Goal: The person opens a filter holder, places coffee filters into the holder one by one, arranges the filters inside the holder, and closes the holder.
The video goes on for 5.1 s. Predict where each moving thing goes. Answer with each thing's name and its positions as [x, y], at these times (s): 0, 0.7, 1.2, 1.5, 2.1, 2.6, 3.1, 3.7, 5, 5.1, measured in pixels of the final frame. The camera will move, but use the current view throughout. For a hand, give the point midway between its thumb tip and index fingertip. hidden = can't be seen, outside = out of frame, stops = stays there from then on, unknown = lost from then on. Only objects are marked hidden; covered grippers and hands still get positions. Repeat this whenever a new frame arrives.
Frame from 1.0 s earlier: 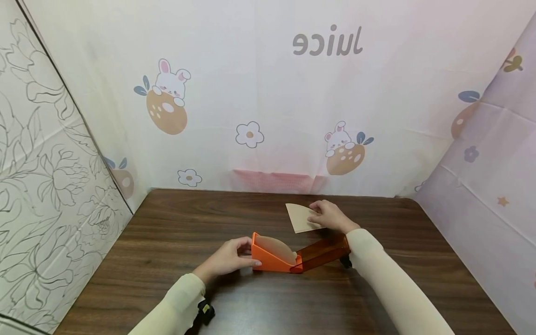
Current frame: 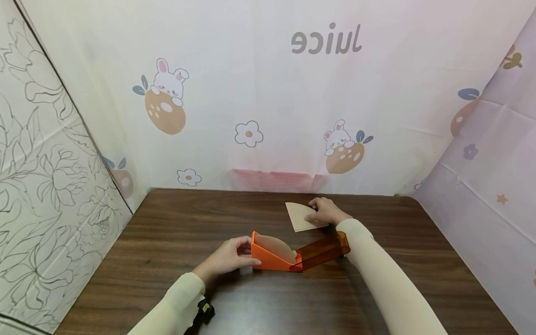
right hand: [316, 211] [319, 215] [320, 215] [321, 213] [324, 213] [325, 212] [326, 211] [328, 211] [331, 214] [331, 214]

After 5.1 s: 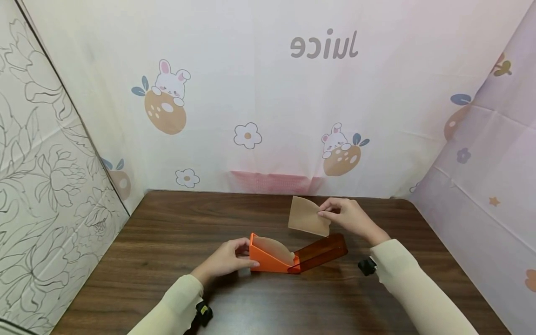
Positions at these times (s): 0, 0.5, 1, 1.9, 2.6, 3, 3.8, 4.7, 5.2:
brown paper coffee filter: [307, 218] [306, 216] [302, 215] [290, 226] [282, 235] [278, 242] [275, 249] stops
right hand: [328, 215] [328, 215] [325, 213] [312, 223] [303, 233] [299, 238] [293, 246] [292, 254] [292, 256]

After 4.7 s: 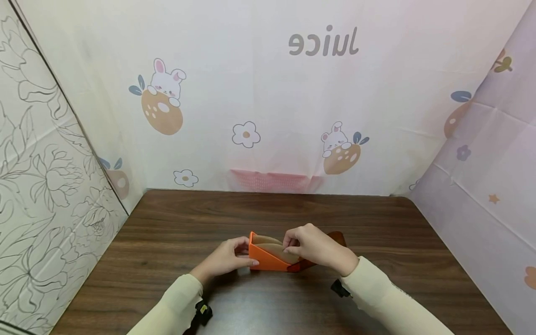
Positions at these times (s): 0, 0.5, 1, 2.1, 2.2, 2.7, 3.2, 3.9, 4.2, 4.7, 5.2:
right hand: [293, 254] [292, 255] [292, 255] [294, 248] [295, 247] [303, 241] [320, 235] [336, 243] [338, 246] [342, 247] [343, 247]

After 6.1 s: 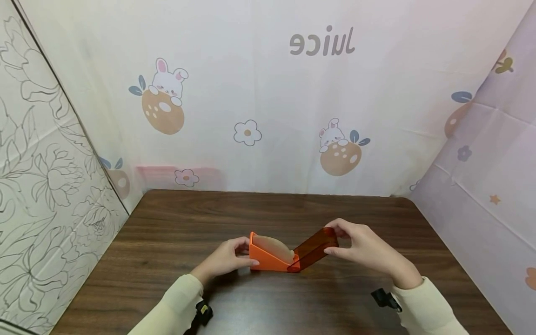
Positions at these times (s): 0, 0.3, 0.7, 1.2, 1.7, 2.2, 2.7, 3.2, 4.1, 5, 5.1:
right hand: [333, 244] [328, 241] [320, 239] [310, 237] [299, 237] [290, 237] [280, 238] [274, 240] [265, 242] stops

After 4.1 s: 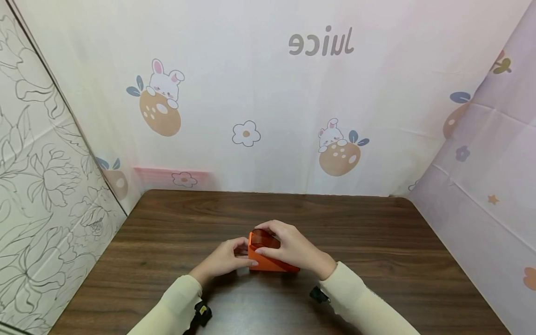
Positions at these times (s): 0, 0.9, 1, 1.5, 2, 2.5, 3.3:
right hand: [264, 243] [263, 243] [263, 243] [264, 244] [269, 244] [276, 245] [289, 247]

